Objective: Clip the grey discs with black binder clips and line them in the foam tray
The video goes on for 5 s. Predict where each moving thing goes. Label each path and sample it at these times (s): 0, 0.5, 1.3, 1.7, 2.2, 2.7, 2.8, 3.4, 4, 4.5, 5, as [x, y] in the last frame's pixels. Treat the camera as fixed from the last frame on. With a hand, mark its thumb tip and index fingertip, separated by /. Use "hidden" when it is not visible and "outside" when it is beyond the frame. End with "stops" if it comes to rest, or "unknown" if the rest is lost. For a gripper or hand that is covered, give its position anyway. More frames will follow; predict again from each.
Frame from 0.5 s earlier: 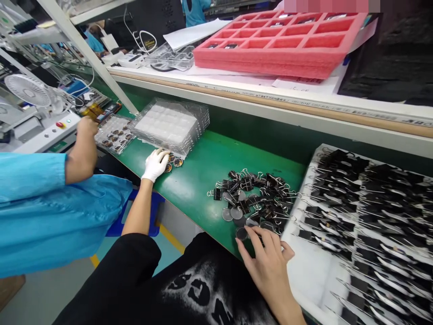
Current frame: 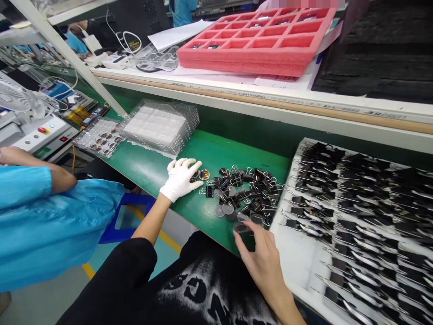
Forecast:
grey disc: [242, 229] [245, 222] [237, 217] [247, 210] [260, 215] [257, 219] [261, 221] [268, 227] [287, 225] [280, 227] [274, 229]
bunch of round silver and orange components: [200, 175] [194, 181] [190, 174] stops
round silver and orange component: hidden hidden [203, 159] [220, 177] [257, 213] [255, 218] [258, 220] [265, 223] [285, 222] [278, 225] [272, 227]
black binder clip: hidden hidden hidden hidden hidden hidden hidden [239, 211] [261, 220] [261, 227] [261, 227]
left hand: [201, 180]/[201, 164] [207, 170]/[208, 163] [207, 165]/[207, 149] [241, 209]/[256, 190] [233, 186]/[237, 173] [237, 180]/[228, 177] [238, 176]/[229, 177] [243, 214]/[239, 206] [245, 217]/[236, 214] [247, 229]/[235, 226] [248, 235]/[237, 234]
right hand: [238, 233]/[242, 222] [249, 226]/[248, 218] [241, 219]/[241, 210] [250, 209]/[250, 205] [264, 215]/[264, 204] [262, 221]/[261, 213] [265, 223]/[262, 213] [269, 230]/[268, 217] [284, 226]/[283, 216] [279, 228]/[275, 218] [272, 232]/[269, 221]

